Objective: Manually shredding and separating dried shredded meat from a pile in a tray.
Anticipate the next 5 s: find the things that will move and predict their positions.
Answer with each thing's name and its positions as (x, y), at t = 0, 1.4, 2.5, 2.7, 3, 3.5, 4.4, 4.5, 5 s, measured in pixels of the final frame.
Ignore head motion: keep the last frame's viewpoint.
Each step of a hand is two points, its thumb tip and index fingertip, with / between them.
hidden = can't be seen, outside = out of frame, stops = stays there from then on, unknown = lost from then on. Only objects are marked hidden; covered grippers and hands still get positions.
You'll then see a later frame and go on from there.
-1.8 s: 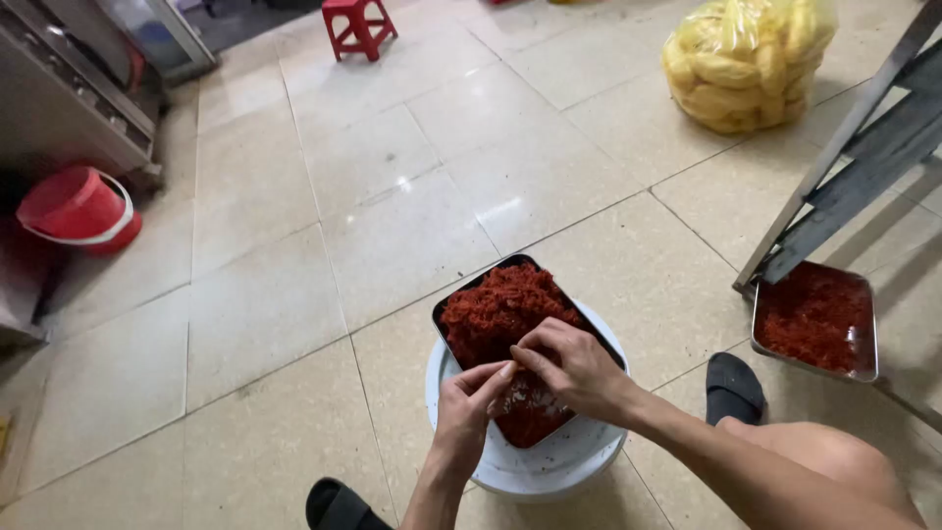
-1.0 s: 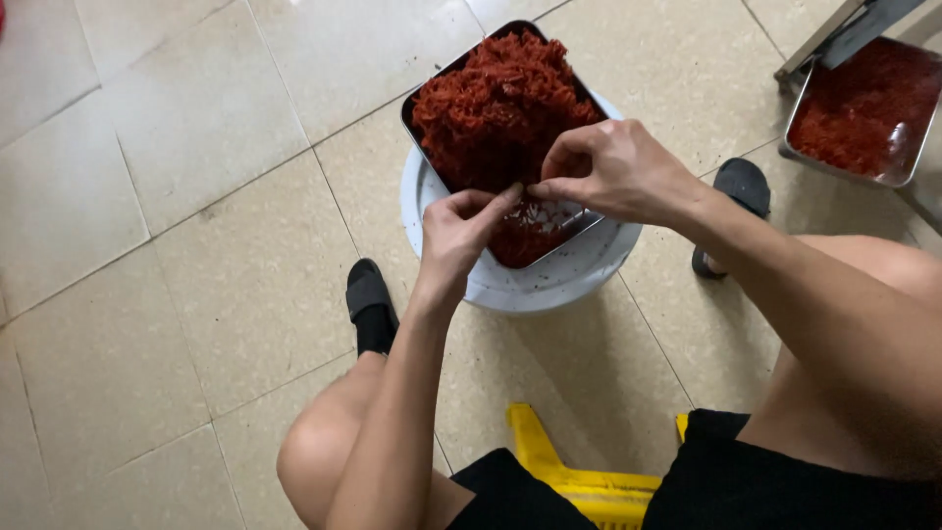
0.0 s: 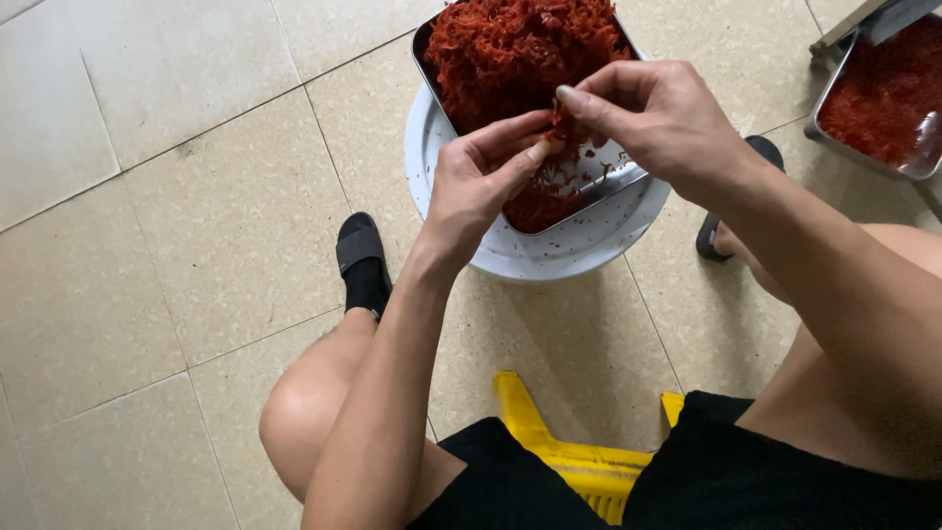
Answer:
small clump of red dried meat: (558, 130) (560, 132) (557, 140) (550, 147) (558, 133) (551, 129) (543, 136) (539, 130) (533, 130)
left hand: (543, 147)/(547, 109) (543, 158)/(539, 100) (543, 157)/(536, 102) (546, 160)/(539, 101) (545, 155)/(541, 114) (533, 144)/(540, 128) (536, 137)/(548, 134) (531, 135)/(545, 130) (521, 133)/(528, 125)
right hand: (575, 105)/(569, 107) (568, 106)/(569, 116) (566, 128)/(562, 112) (559, 145)/(564, 130) (569, 113)/(574, 113) (562, 111)/(562, 113) (547, 128)/(552, 122) (548, 124)/(550, 121) (577, 95)/(570, 99)

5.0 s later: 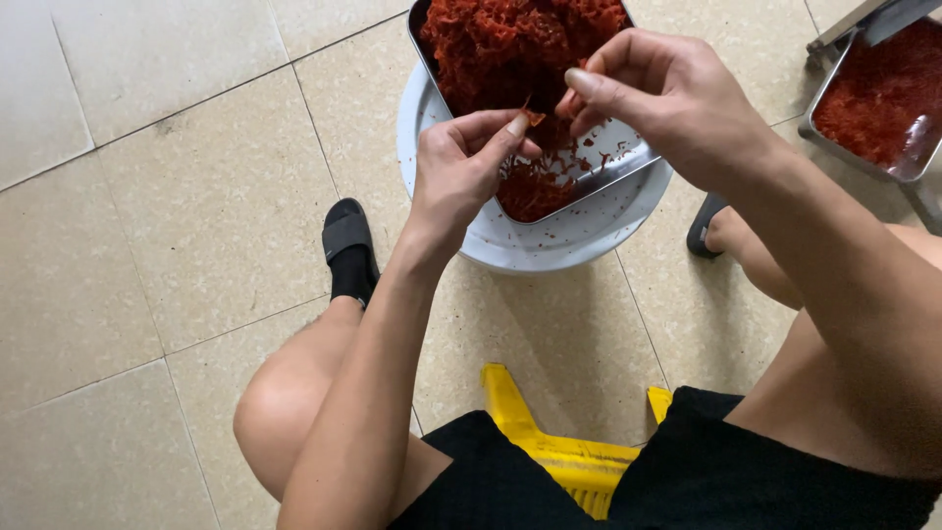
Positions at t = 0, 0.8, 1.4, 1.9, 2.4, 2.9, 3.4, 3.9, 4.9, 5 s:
small clump of red dried meat: (534, 119) (528, 123) (549, 144) (528, 163) (527, 154) (565, 125) (549, 131) (542, 132) (543, 126) (545, 124)
left hand: (521, 122)/(529, 114) (514, 126)/(524, 123) (538, 144)/(530, 149) (461, 88)/(532, 92) (475, 94)/(530, 76) (529, 141)/(531, 91) (528, 147)/(526, 90) (509, 124)/(508, 80) (530, 137)/(541, 123) (529, 136)/(538, 123)
right hand: (582, 84)/(574, 88) (561, 113)/(563, 100) (578, 153)/(574, 132) (550, 155)/(555, 140) (542, 164)/(541, 148) (580, 119)/(574, 101) (557, 135)/(557, 107) (560, 137)/(559, 114) (559, 127)/(560, 116) (563, 120)/(564, 108)

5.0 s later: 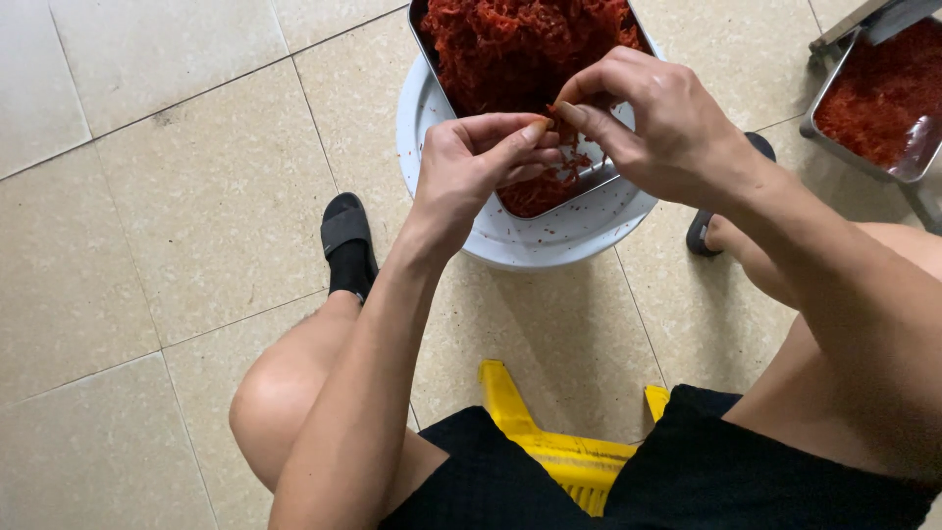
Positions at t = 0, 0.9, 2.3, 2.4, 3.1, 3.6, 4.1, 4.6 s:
small clump of red dried meat: (552, 116) (540, 119) (529, 114) (531, 120) hidden hidden hidden hidden
small heap of fine red meat shreds: (536, 194) (536, 194) (536, 194) (536, 194) (536, 194) (524, 190) (510, 200) hidden
left hand: (535, 129)/(544, 116) (531, 114)/(544, 116) (523, 114)/(532, 109) (520, 119)/(530, 112) (503, 164)/(514, 150) (501, 157)/(508, 147) (503, 149)/(504, 139) (503, 146)/(504, 136)
right hand: (570, 113)/(572, 101) (558, 132)/(564, 111) (594, 69)/(604, 69) (588, 82)/(595, 71) (614, 160)/(609, 165) (574, 180)/(548, 154) (529, 184)/(522, 150) (524, 195)/(521, 173)

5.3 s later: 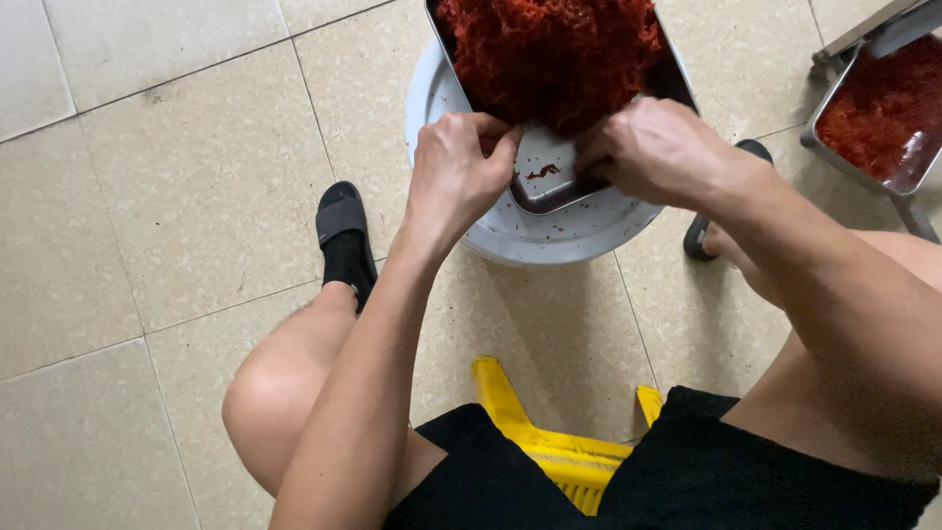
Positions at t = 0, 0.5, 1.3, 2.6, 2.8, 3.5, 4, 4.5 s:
stringy clump of red dried meat: hidden hidden hidden (564, 154) (562, 143) (579, 120) (577, 125) (565, 124)
left hand: (512, 132)/(508, 129) (508, 130)/(507, 127) (516, 131)/(516, 125) (539, 140)/(554, 123) (534, 156)/(540, 115) (556, 121)/(557, 101) (561, 123)/(567, 112) (552, 127)/(557, 119)
right hand: (613, 163)/(572, 165) (581, 162)/(583, 156) (606, 149)/(620, 137) (587, 165)/(573, 141) (583, 159)/(566, 129) (605, 117)/(590, 83) (598, 120)/(588, 74) (579, 115)/(573, 107)

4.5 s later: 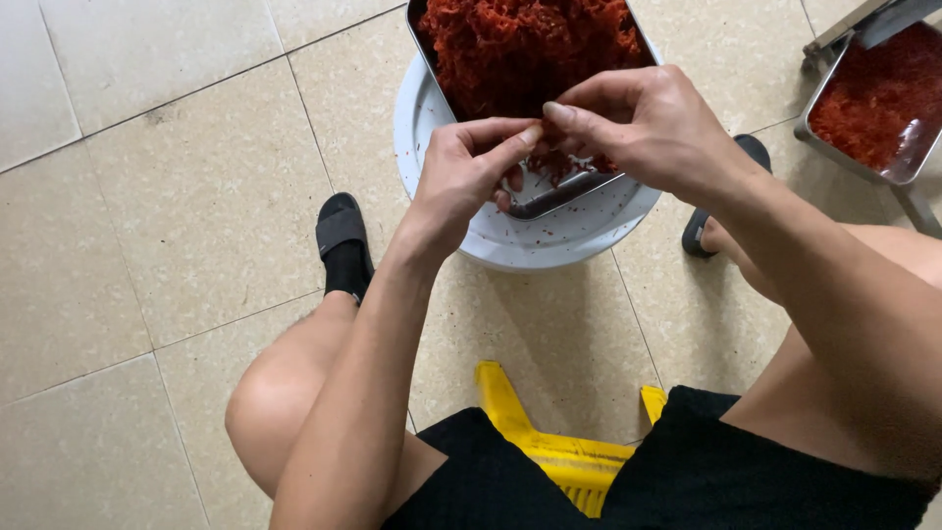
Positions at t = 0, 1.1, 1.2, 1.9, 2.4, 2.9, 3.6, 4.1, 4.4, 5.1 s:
stringy clump of red dried meat: (548, 131) (536, 107) (543, 110) (548, 115) (541, 120) (525, 109) (557, 129) (556, 130) (537, 131) (561, 133)
left hand: (534, 135)/(540, 126) (517, 123)/(529, 116) (519, 122)/(531, 115) (533, 128)/(545, 127) (532, 128)/(533, 113) (520, 120)/(521, 109) (547, 141)/(553, 132) (544, 135)/(552, 128) (531, 128)/(540, 120) (544, 142)/(549, 129)
right hand: (560, 121)/(555, 114) (583, 102)/(581, 95) (571, 125)/(565, 99) (569, 119)/(566, 103) (560, 129)/(561, 115) (594, 92)/(586, 80) (624, 40)/(614, 38) (570, 126)/(573, 115) (566, 134)/(573, 122) (580, 131)/(558, 99)

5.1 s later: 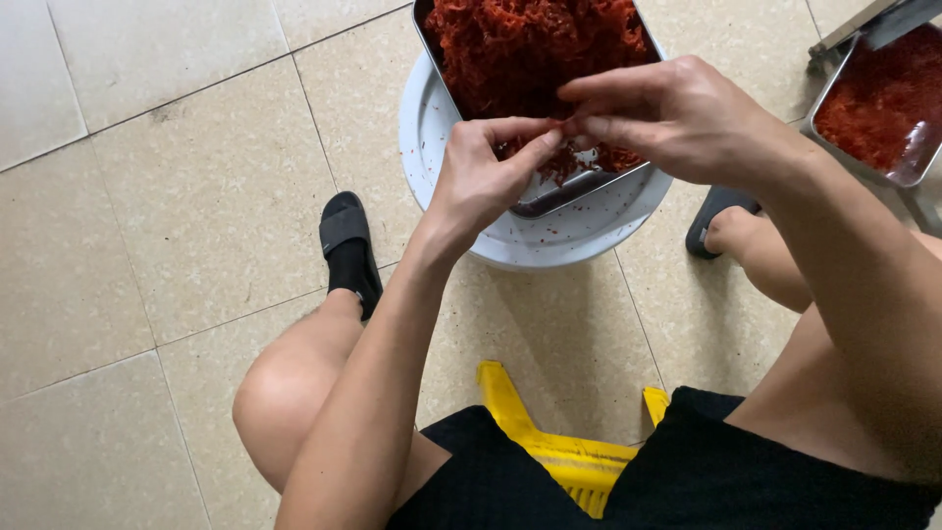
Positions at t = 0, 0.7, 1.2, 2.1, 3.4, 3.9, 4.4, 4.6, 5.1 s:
stringy clump of red dried meat: (568, 130) (561, 113) (552, 113) (558, 117) (555, 112) (547, 160) (541, 150) (522, 162) (501, 153)
left hand: (551, 138)/(556, 125) (553, 123)/(560, 111) (542, 120)/(551, 110) (545, 125)/(553, 119) (541, 112)/(545, 124) (522, 165)/(530, 156) (521, 107)/(532, 146) (514, 95)/(549, 128) (506, 92)/(530, 111)
right hand: (588, 127)/(567, 94) (586, 117)/(569, 82) (579, 119)/(565, 95) (572, 117)/(572, 103) (576, 102)/(584, 105) (570, 167)/(559, 142) (568, 159)/(562, 133) (554, 155)/(534, 120) (565, 159)/(569, 152)

